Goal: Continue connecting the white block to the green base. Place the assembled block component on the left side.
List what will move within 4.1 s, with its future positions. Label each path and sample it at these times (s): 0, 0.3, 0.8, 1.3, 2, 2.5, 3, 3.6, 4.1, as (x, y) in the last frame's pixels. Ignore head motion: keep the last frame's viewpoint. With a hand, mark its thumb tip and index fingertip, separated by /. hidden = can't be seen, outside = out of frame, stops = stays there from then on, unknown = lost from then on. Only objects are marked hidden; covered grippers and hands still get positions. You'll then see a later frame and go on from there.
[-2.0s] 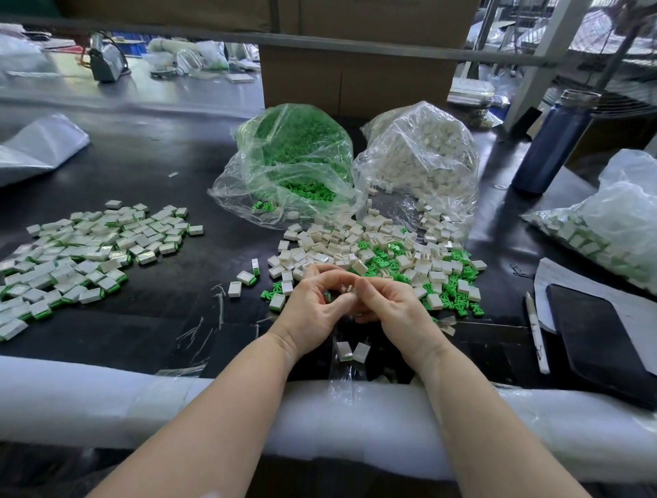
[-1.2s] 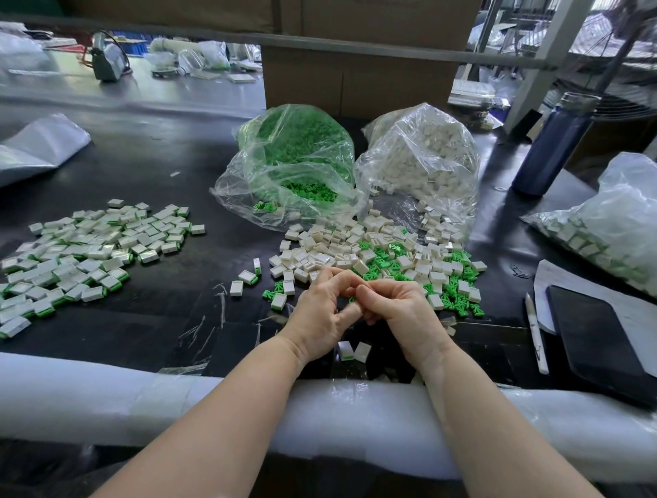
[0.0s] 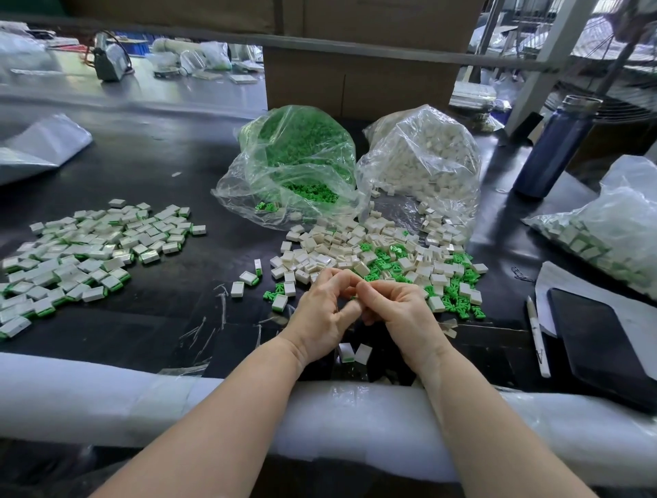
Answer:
white block with green base: (350, 292) (356, 285) (359, 291) (273, 265) (255, 277) (259, 280) stops
white block with green base: (279, 303) (279, 303) (279, 303) (279, 303) (279, 303) (295, 308) (354, 343) stops
left hand: (366, 300)/(369, 294) (357, 288)/(360, 283) (363, 291)/(366, 283) (268, 264)/(272, 251) (246, 276)/(258, 260) (294, 302)/(294, 301) (339, 314)/(340, 315) (362, 344)/(365, 338) (383, 365)/(381, 352)
right hand: (356, 284)/(344, 300) (363, 286)/(360, 282) (362, 287)/(363, 292) (370, 280)/(373, 286) (367, 288)/(369, 293) stops

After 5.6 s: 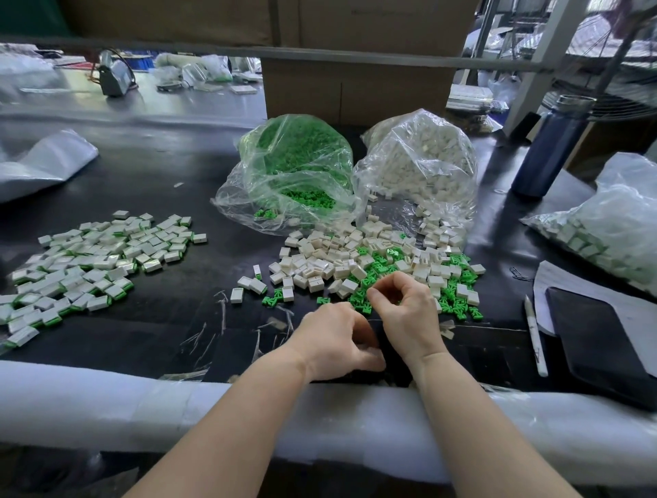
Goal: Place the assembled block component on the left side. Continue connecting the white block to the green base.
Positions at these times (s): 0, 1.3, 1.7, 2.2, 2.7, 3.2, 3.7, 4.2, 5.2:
white block with green base: hidden (353, 287) (355, 289) (357, 295) (358, 298) (355, 294) (249, 281) (249, 285) (250, 291)
left hand: (388, 355)/(378, 349) (358, 292)/(357, 282) (361, 297)/(359, 285) (363, 302)/(358, 291) (363, 302)/(358, 295) (360, 300)/(353, 295) (244, 269)/(249, 264) (275, 291)/(264, 293) (320, 282)/(321, 282)
right hand: (368, 288)/(370, 294) (354, 290)/(356, 288) (360, 289)/(355, 288) (362, 294)/(355, 293) (362, 293)/(357, 293) (358, 290)/(355, 289) (358, 288)/(357, 289) (359, 288)/(358, 291) (361, 288)/(362, 286)

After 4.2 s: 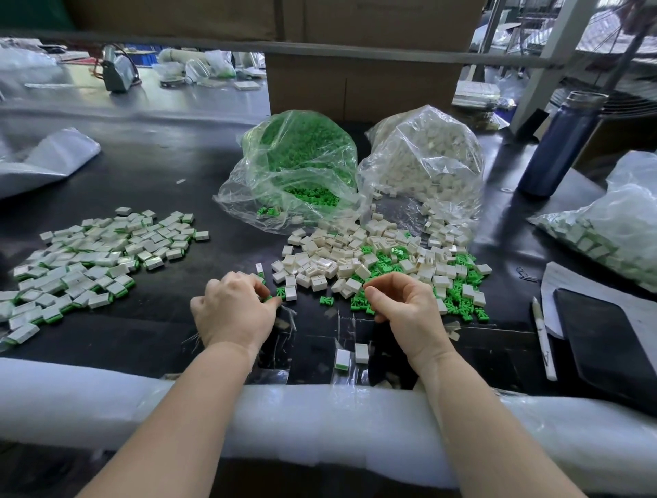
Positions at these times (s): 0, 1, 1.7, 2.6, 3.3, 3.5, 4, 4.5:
white plastic block: hidden hidden (300, 293) hidden (353, 286) (356, 285) (357, 291) (359, 297)
left hand: (278, 290)/(266, 291) (323, 282)/(324, 281) (289, 287)/(284, 280) (341, 285)/(327, 282) (354, 288)/(357, 279) (362, 291)/(363, 281) (360, 291)/(363, 288) (360, 299)/(367, 296)

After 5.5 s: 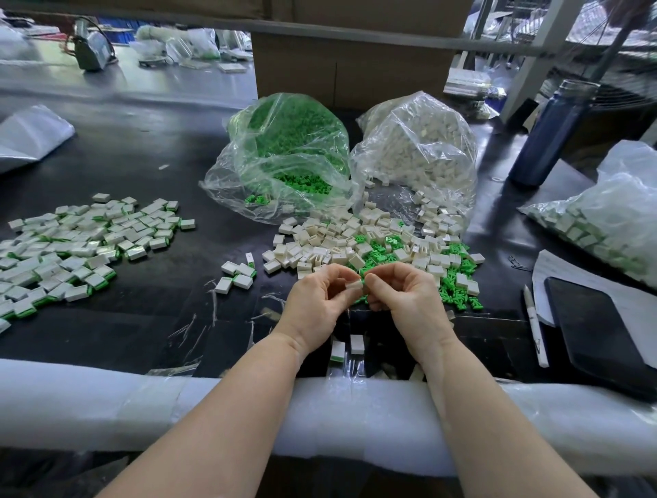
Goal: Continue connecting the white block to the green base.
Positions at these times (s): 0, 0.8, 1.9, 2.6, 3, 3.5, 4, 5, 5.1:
left hand: (360, 285)/(360, 281) (364, 287)/(367, 298) (352, 284)/(356, 280) (367, 291)/(371, 282) (360, 294)/(374, 287) (362, 294)/(372, 289) (363, 294)/(370, 291) (365, 287)/(366, 282) (363, 287)/(365, 281)
right hand: (363, 279)/(363, 279) (362, 283)/(360, 291) (360, 278)/(357, 283) (353, 276)/(341, 281) (354, 277)/(345, 289) (355, 278)/(347, 292) (354, 276)/(344, 294) (362, 277)/(361, 280) (361, 276)/(361, 278)

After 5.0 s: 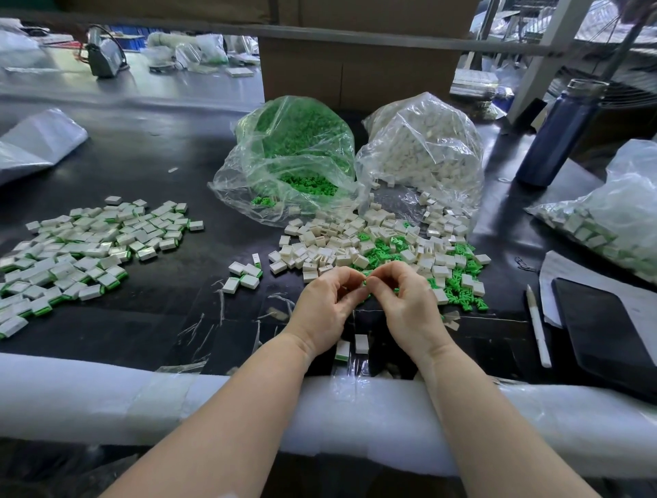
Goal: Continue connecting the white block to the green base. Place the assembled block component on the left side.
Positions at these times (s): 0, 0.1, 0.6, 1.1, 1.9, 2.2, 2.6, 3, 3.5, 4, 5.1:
white plastic block: (364, 282) (365, 283) (281, 264) (273, 267) (259, 272) stops
green plastic base: (366, 279) (367, 280) (284, 263) hidden hidden (261, 276) stops
white plastic block: hidden hidden hidden (311, 276) (314, 279) (332, 271) (353, 280) (356, 286) (355, 289) (358, 297) (359, 288)
green plastic base: hidden hidden (347, 297) (347, 297) (355, 299) (357, 294) (360, 288) (363, 282) (361, 288) (361, 296) (365, 290)
left hand: (370, 287)/(371, 283) (368, 288)/(370, 281) (280, 260)/(276, 249) (286, 271)/(274, 255) (311, 271)/(305, 271) (335, 269)/(336, 262) (353, 280)/(356, 276) (356, 285)/(361, 280) (353, 285)/(360, 283) (354, 295)/(363, 295) (361, 287)/(359, 302)
right hand: (366, 278)/(365, 280) (366, 276)/(366, 278) (369, 276)/(375, 281) (368, 285)/(372, 288) (346, 298)/(344, 288) (363, 275)/(364, 281) (370, 277)/(370, 267) (365, 282)/(361, 276) (363, 286)/(360, 285) (361, 299)/(364, 294) (367, 284)/(363, 292)

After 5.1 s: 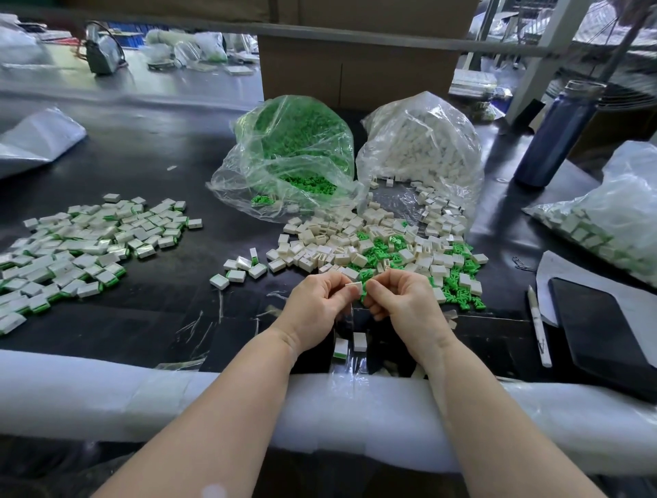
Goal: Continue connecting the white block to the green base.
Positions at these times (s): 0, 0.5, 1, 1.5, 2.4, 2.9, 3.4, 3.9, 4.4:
left hand: (359, 286)/(358, 301) (361, 293)/(354, 307) (357, 287)/(362, 276) (363, 289)/(362, 283) (364, 295)/(369, 286) (364, 301)/(370, 292) stops
right hand: (365, 282)/(362, 291) (363, 288)/(362, 297) (358, 282)/(362, 285) (356, 282)/(358, 286) (352, 279)/(341, 284) (352, 284)/(345, 292) (353, 286)/(347, 295) (352, 283)/(344, 292) (352, 286)/(347, 298)

